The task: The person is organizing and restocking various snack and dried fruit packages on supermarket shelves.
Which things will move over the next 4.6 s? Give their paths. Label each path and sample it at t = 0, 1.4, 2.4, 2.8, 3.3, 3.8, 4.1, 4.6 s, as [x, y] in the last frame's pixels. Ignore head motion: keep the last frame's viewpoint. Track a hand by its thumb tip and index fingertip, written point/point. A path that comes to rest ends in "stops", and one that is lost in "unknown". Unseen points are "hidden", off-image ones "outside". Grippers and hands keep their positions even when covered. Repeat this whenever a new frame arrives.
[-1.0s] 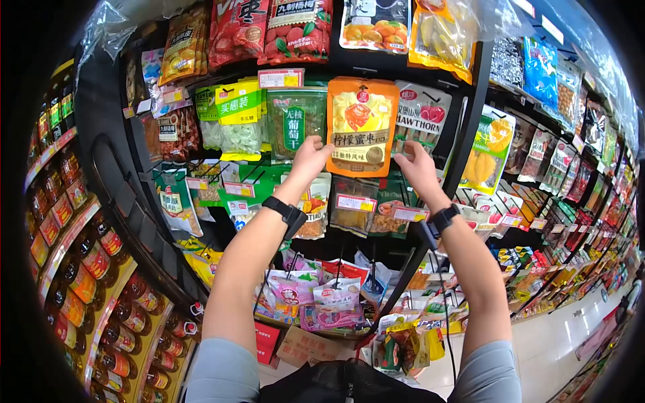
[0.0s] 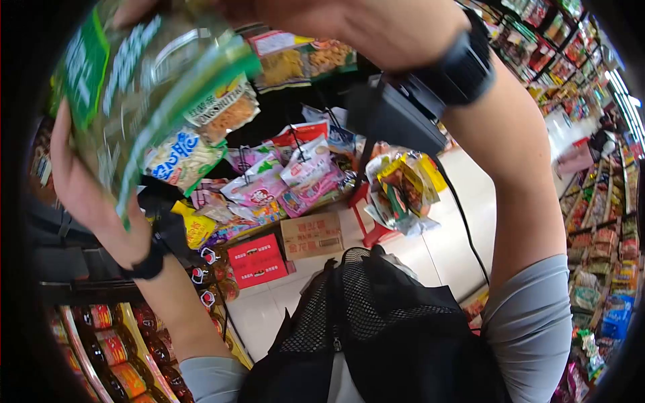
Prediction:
green raisin bag: [146, 91] [396, 190] [387, 198] hidden hidden hidden hidden hidden
white sweet potato strips bag: hidden hidden hidden hidden hidden [384, 209] [384, 206] [400, 183]
left hand: [94, 138]/[85, 95] [386, 206]/[375, 203] [381, 215]/[378, 217] [400, 206]/[395, 210] [395, 201]/[391, 211] [384, 210]/[380, 213] [383, 210]/[380, 212] [377, 208]/[375, 212]
right hand: [142, 38]/[146, 24] [407, 205]/[413, 195] [395, 224]/[397, 205] [405, 205]/[408, 198] [421, 211]/[419, 209] [418, 203]/[413, 213] [401, 219]/[398, 199] [413, 189]/[413, 192]

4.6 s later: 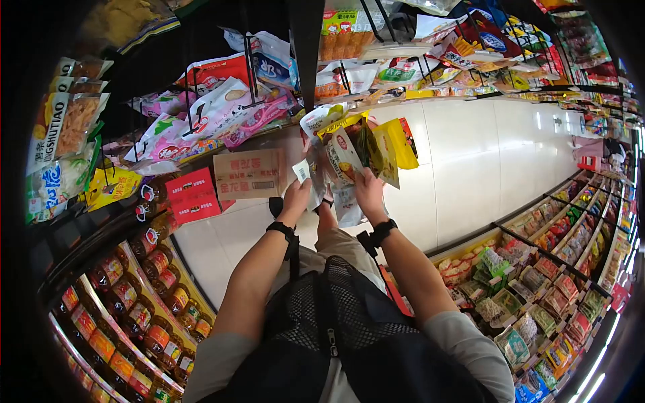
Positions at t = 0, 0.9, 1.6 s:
white sweet potato strips bag: [344, 157] [274, 239] [40, 217]
left hand: [308, 179]/[308, 179] [233, 225]/[250, 214] unknown
right hand: [358, 173]/[359, 175] [325, 241]/[317, 223] unknown

